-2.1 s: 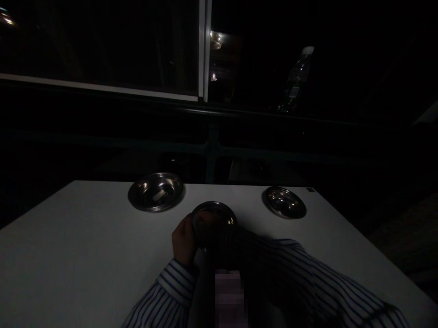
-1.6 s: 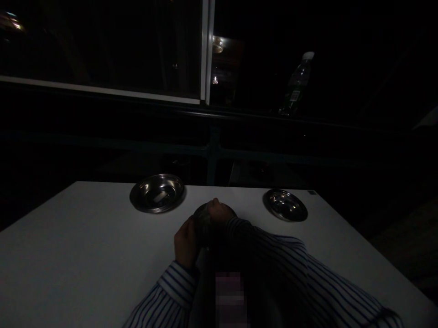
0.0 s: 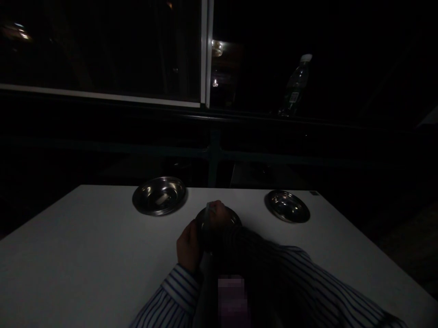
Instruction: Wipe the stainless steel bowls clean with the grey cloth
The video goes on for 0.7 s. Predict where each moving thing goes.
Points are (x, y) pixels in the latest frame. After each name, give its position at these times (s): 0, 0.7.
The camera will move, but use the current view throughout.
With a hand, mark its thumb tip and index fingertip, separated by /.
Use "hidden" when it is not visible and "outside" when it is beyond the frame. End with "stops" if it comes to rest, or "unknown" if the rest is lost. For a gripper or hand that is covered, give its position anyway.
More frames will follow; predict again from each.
grey cloth: (211, 217) (201, 219)
right hand: (207, 207)/(208, 203) (200, 224)/(198, 221)

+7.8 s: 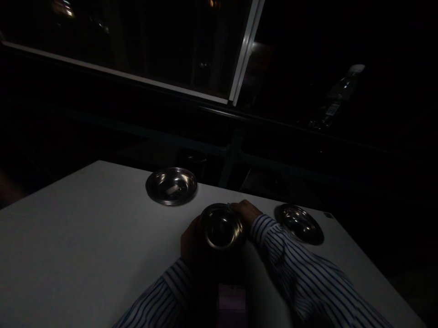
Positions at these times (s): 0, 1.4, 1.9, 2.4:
grey cloth: (234, 209) (199, 224) (212, 226) (226, 228)
left hand: (215, 227)/(211, 217) (194, 222)/(194, 216) (199, 229)/(195, 221) (196, 224)/(200, 228)
right hand: (231, 214)/(228, 215) (200, 232)/(196, 229) unknown

